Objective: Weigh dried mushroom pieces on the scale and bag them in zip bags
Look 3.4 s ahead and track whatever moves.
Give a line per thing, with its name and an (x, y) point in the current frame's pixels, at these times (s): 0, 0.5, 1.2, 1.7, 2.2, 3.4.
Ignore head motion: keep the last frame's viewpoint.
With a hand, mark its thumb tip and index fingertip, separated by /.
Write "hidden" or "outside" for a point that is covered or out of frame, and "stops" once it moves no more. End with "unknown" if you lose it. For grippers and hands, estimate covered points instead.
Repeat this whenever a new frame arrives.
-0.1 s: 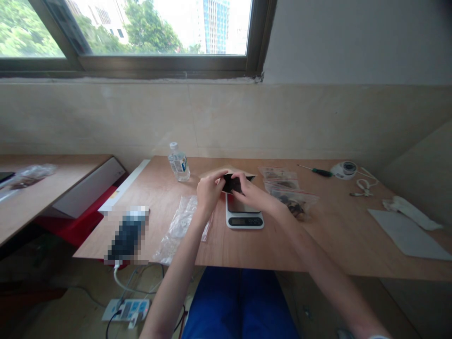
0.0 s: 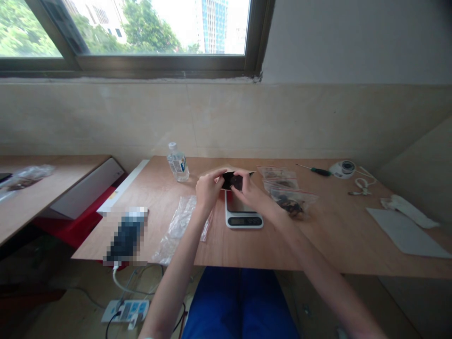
handful of dried mushroom pieces: (237, 183) (248, 198) (251, 201) (245, 199) stops
right hand: (234, 187)/(233, 175) (245, 202)/(248, 192) (250, 202)/(255, 194) (254, 198)/(248, 194) (253, 193)/(245, 191) (245, 195)/(241, 195)

